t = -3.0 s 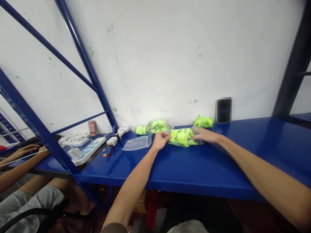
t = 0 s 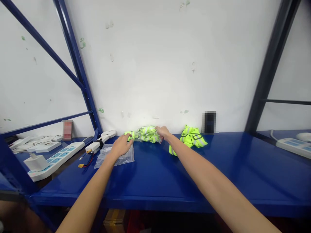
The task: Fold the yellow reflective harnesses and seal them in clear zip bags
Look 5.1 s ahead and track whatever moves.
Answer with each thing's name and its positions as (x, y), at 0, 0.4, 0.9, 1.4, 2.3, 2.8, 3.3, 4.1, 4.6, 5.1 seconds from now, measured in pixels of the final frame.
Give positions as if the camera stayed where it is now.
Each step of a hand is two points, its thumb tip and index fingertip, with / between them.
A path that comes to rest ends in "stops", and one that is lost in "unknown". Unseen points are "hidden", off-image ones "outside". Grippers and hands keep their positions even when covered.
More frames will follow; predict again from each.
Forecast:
yellow reflective harness: hidden (159, 141) (160, 149) (160, 144) (162, 146) (163, 135) (135, 147) (158, 137) (162, 144) (171, 129)
clear zip bag: hidden (160, 139) (162, 150) (161, 143) (162, 146) (150, 133) (128, 142) (141, 137) (138, 141) (130, 146)
left hand: (133, 141)/(132, 138) (156, 136)/(157, 134) (163, 146)/(162, 149) (151, 138)/(152, 141) (148, 137)/(147, 138) (131, 129)/(127, 129) (119, 127)/(116, 127) (120, 129)/(119, 130) (113, 131)/(115, 131) unknown

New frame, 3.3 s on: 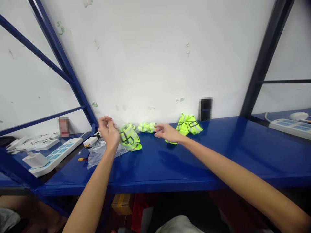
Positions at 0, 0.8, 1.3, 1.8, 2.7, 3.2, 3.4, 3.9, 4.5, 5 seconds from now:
yellow reflective harness: (129, 138) (150, 127) (154, 133) (166, 118) (172, 120) stops
yellow reflective harness: (147, 127) (147, 127) (147, 127) (147, 127) (148, 126) (151, 143) (151, 139) stops
clear zip bag: (123, 134) (136, 128) (133, 132) (125, 138) (115, 145) (111, 148) stops
clear zip bag: (148, 127) (148, 127) (148, 127) (148, 127) (148, 126) (153, 145) (156, 145) (156, 142) stops
left hand: (112, 120)/(109, 120) (113, 122)/(112, 123) (106, 125)/(108, 124) unknown
right hand: (155, 136)/(154, 128) (159, 115)/(156, 116) (161, 130)/(162, 130) (167, 113)/(172, 109) (155, 123)/(155, 124) (161, 144)/(162, 146) (169, 138)/(174, 143) (171, 130)/(169, 133) (164, 136)/(166, 138) (165, 137)/(167, 138)

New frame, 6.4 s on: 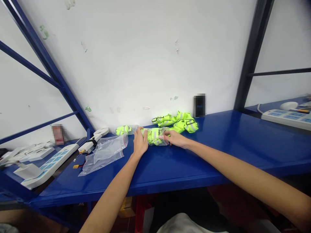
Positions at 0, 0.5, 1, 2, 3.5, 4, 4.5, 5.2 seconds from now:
yellow reflective harness: (154, 137) (152, 134) (156, 133) (162, 131) (165, 125) stops
yellow reflective harness: (123, 130) (123, 130) (123, 130) (123, 130) (128, 132) (142, 138) (152, 138) (152, 143)
clear zip bag: (155, 137) (154, 136) (153, 134) hidden (100, 158) stops
clear zip bag: (126, 130) (126, 130) (126, 130) (126, 130) (129, 130) (148, 139) (155, 139) (154, 141)
right hand: (159, 137)/(163, 141) (158, 141)/(158, 138) (159, 138)/(156, 133) (164, 126)/(164, 123) (131, 122)/(130, 121) (150, 134)/(151, 138) (153, 139)/(158, 143) (156, 137)/(159, 138)

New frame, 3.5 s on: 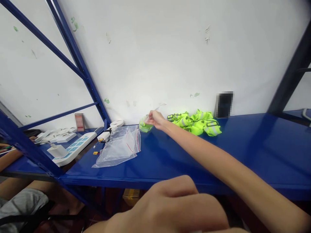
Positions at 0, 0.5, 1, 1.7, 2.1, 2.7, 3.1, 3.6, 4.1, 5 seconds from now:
yellow reflective harness: (145, 126) (166, 132) (175, 133) (176, 139) (179, 135) (179, 136) (179, 138) (173, 136) (180, 140) (181, 146)
clear zip bag: (146, 124) (174, 133) (181, 135) (180, 136) (185, 135) (185, 135) (182, 135) (176, 134) (183, 140) (119, 145)
right hand: (148, 116)/(148, 115) (171, 129)/(172, 133) (176, 135)/(179, 139) (178, 133)/(181, 135) (180, 130)/(184, 133) (180, 128)/(185, 133) (181, 126)/(185, 131) (187, 134)/(180, 135) unknown

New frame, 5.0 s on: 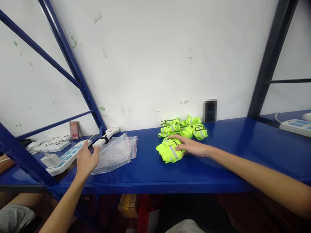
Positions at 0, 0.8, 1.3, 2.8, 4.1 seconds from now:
yellow reflective harness: (170, 150) (169, 141) (165, 142) (169, 138) (170, 138)
clear zip bag: (115, 151) (129, 147) (130, 156) (116, 153) (116, 153)
left hand: (99, 147)/(88, 140) (140, 144)/(142, 135) (145, 148)/(149, 145) (157, 134)/(158, 128) (161, 134)/(163, 144)
right hand: (176, 149)/(168, 138) (174, 130)/(168, 130) (171, 149)/(164, 132) (171, 133)/(173, 134) (177, 130)/(174, 126)

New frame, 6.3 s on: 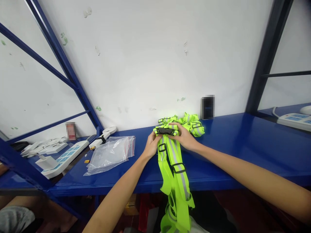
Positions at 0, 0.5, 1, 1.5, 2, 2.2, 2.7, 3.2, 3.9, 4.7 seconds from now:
yellow reflective harness: (170, 150) (170, 150) (169, 150) (166, 150) (166, 149) (168, 150) (169, 148) (167, 141) (167, 140) (168, 135)
left hand: (162, 134)/(163, 131) (164, 136)/(163, 132) (168, 138)/(166, 131) (162, 136)/(162, 131) (154, 130)/(162, 128) (158, 133)/(166, 131) (157, 131)/(165, 129) (163, 137)/(161, 128) (161, 133)/(159, 128) (161, 134)/(161, 131)
right hand: (168, 136)/(168, 125) (171, 135)/(169, 125) (173, 136)/(169, 124) (167, 136)/(166, 125) (166, 137)/(168, 128) (166, 137)/(169, 127) (170, 136)/(169, 131) (169, 135)/(166, 125) (170, 135)/(165, 128) (172, 134)/(171, 117)

